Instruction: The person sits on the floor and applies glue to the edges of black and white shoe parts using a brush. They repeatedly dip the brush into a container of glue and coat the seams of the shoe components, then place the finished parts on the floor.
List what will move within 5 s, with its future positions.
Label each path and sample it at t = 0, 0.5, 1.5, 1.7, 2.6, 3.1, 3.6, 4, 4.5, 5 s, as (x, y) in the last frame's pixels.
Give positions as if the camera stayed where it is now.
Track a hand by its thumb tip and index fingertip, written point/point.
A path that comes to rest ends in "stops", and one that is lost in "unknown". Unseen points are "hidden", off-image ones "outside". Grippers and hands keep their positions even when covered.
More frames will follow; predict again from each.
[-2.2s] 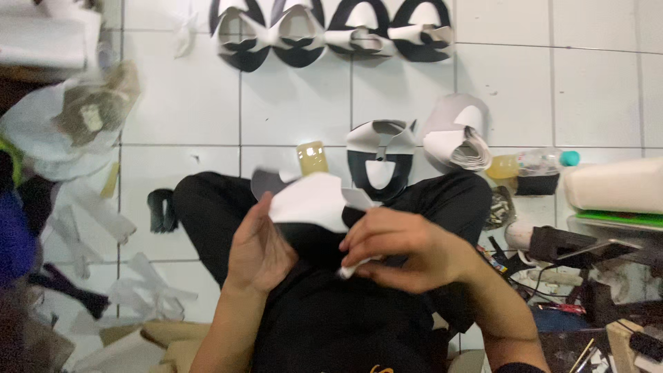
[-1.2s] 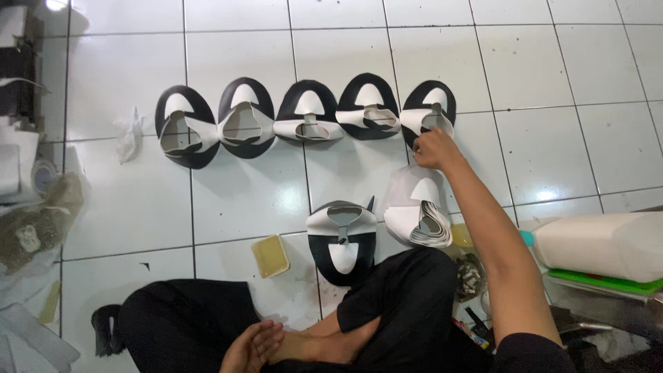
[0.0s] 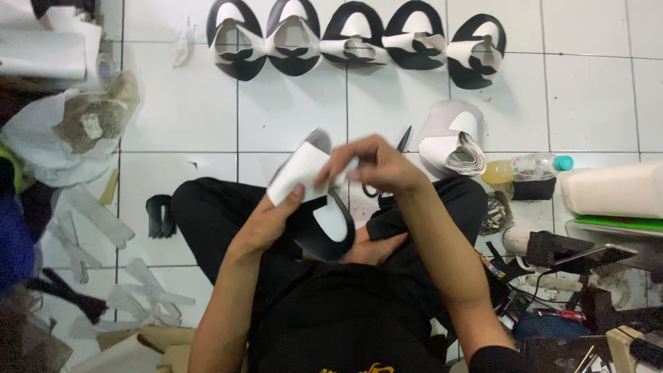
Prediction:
black and white shoe upper: (313, 199) (247, 254) (258, 250) (260, 250) (288, 259) (281, 263) (289, 274) (287, 273) (291, 264) (297, 243)
small white glue brush: (347, 171) (335, 180) (323, 190) (329, 182) (350, 203) (338, 226) (332, 246) (330, 253) (329, 292) (341, 240)
left hand: (302, 198)/(307, 178) (198, 249)/(228, 224) (203, 244)/(243, 221) (205, 241)/(244, 219) (260, 241)/(269, 221) (272, 251)/(285, 230) (265, 241)/(286, 238) (259, 230)/(281, 226) (266, 215)/(285, 210) (290, 231)/(293, 237)
right hand: (346, 181)/(332, 178) (309, 174)/(310, 170) (324, 194)/(328, 193) (329, 196)/(330, 188) (343, 210)/(346, 194) (332, 231)/(331, 220) (327, 252)/(322, 242) (325, 267)/(317, 260) (323, 305)/(321, 296) (335, 250)/(333, 240)

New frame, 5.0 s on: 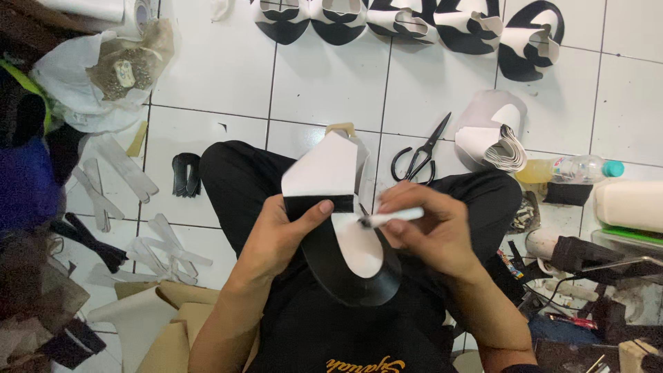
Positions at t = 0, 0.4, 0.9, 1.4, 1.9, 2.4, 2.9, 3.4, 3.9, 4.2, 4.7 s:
black and white shoe upper: (337, 216) (336, 229) (334, 226) (330, 232) (336, 188) (325, 189) (323, 193) (322, 194) (328, 195) (331, 191) (339, 174)
small white glue brush: (392, 217) (369, 209) (366, 207) (387, 261) (365, 237) (401, 197) (384, 197) (378, 201) (375, 211) (375, 258) (368, 258)
left hand: (337, 201)/(338, 208) (342, 205)/(333, 224) (343, 205)/(333, 226) (339, 199)/(336, 200) (274, 208)/(319, 192) (302, 220)/(322, 189) (299, 217)/(322, 190) (295, 217)/(317, 188) (296, 200)/(326, 180) (301, 175)/(331, 163) (325, 215)/(332, 209)
right hand: (385, 226)/(382, 216) (374, 211)/(370, 214) (373, 210)/(368, 216) (382, 269)/(376, 267) (363, 245)/(352, 244) (391, 206)/(393, 187) (381, 200)/(378, 191) (378, 203)/(369, 203) (377, 220)/(370, 222) (373, 267)/(362, 264) (366, 269)/(357, 262)

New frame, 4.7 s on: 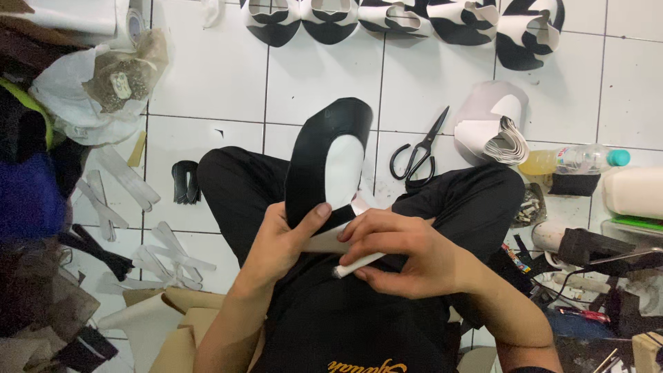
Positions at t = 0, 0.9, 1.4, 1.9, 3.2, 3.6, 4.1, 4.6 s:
black and white shoe upper: (329, 178) (333, 194) (329, 195) (331, 197) (336, 199) (334, 196) (300, 177) (265, 195)
small white glue brush: (358, 264) (372, 219) (373, 216) (377, 216) (389, 217) (382, 229) (401, 137) (340, 140)
left hand: (320, 220)/(327, 213) (323, 218)/(320, 242) (319, 213)/(315, 237) (321, 216)/(322, 234) (326, 209)/(333, 224) (325, 219)/(331, 230) (281, 198)/(286, 182) (232, 200)/(239, 186)
right hand: (357, 275)/(347, 269) (368, 215)/(365, 216) (366, 219)/(365, 218) (369, 217)/(369, 215) (388, 222)/(387, 217) (379, 234)/(379, 227) (396, 149)/(400, 136) (337, 149)/(339, 144)

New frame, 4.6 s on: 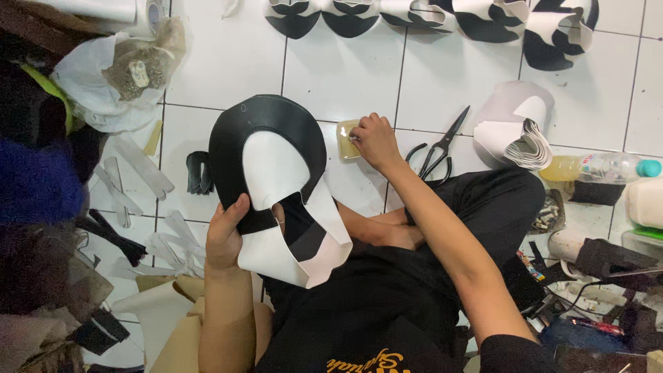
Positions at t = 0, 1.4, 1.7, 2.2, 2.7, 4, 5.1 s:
black and white shoe upper: (280, 192) (331, 188) (332, 188) (329, 189) (335, 200) (349, 189) (330, 178)
small white glue brush: (355, 137) (404, 210) (395, 210) (388, 221) (386, 237) (394, 221) (392, 233)
left hand: (246, 195)/(254, 182) (313, 208)/(320, 191) (325, 207)/(336, 205) (324, 208)/(323, 239) (321, 205)/(324, 231) (332, 223)/(342, 203) (324, 219)/(338, 195)
right hand: (352, 145)/(353, 141) (407, 207)/(404, 204) (392, 208)/(393, 204) (379, 221)/(382, 219) (381, 239)/(383, 235) (399, 229)/(394, 225) (413, 249)/(397, 231)

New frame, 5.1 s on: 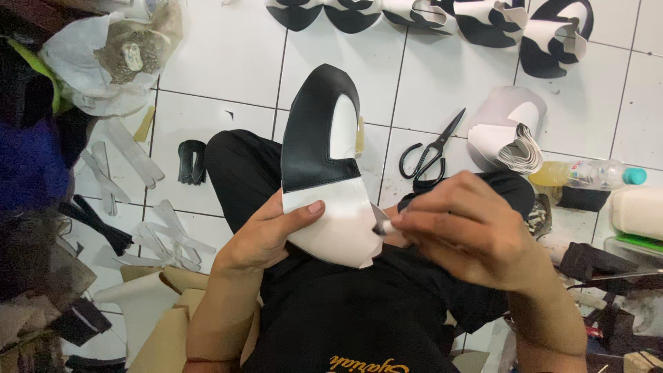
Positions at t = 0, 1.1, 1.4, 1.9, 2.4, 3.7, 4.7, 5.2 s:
black and white shoe upper: (326, 171) (645, 87) outside (621, 64) (627, 27) outside outside outside
small white glue brush: (387, 225) outside outside outside (634, 25) outside (371, 138) (408, 179)
left hand: (319, 210)/(333, 188) (320, 196)/(322, 190) (298, 180)/(306, 185) (308, 190)/(317, 190) (320, 196)/(335, 200) (306, 177)/(332, 185) (286, 176)/(292, 178) (212, 171)/(171, 168)
right hand: (407, 241)/(392, 223) outside/(657, 99) outside (582, 113)/(572, 115) (622, 40)/(616, 41) outside (373, 144)/(371, 136) (408, 185)/(404, 181)

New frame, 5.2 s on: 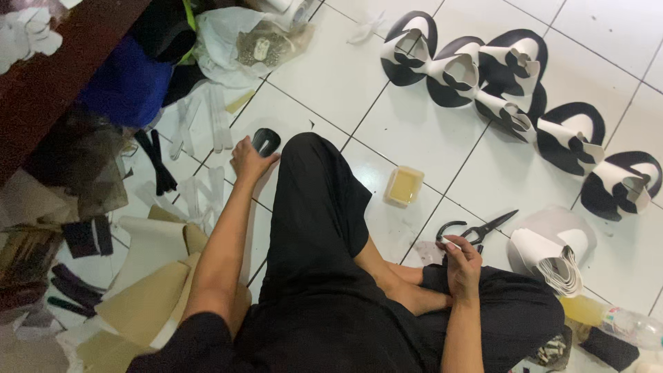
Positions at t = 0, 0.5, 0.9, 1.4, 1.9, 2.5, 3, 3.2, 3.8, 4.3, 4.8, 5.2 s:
small white glue brush: (451, 243) (452, 233) (434, 200) (426, 190) (471, 195) (463, 194) (462, 207) (471, 215) (468, 210) (462, 213) (470, 214) (474, 217)
small tub of yellow glue: (404, 185) (404, 185) (404, 185) (414, 188) (462, 193) stops
stack of black U-shaped pieces: (265, 143) (263, 143) (264, 111) (360, 150) (352, 146) stops
single black U-shaped piece: hidden hidden hidden hidden hidden hidden (387, 159) (397, 173) (399, 163) (410, 177) (393, 183) (393, 184)
left hand: (280, 159)/(248, 141) (279, 153)/(251, 142) (270, 104)/(246, 104) (364, 145)/(356, 135) (352, 141)/(351, 130) (351, 127)/(347, 126) (378, 164)/(381, 155) (379, 171)/(387, 165) (392, 173)/(385, 165) (401, 184)/(396, 183) (384, 184)/(380, 186) (386, 187)/(377, 187)
right hand: (448, 249)/(446, 244) (452, 240)/(450, 236) (430, 202)/(435, 197) (420, 195)/(423, 189) (465, 199)/(468, 195) (457, 198)/(461, 196) (454, 209)/(462, 208) (460, 212)/(466, 216) (468, 209)/(461, 220) (463, 217)/(459, 224) (476, 218)/(473, 220) (473, 220)/(478, 220)

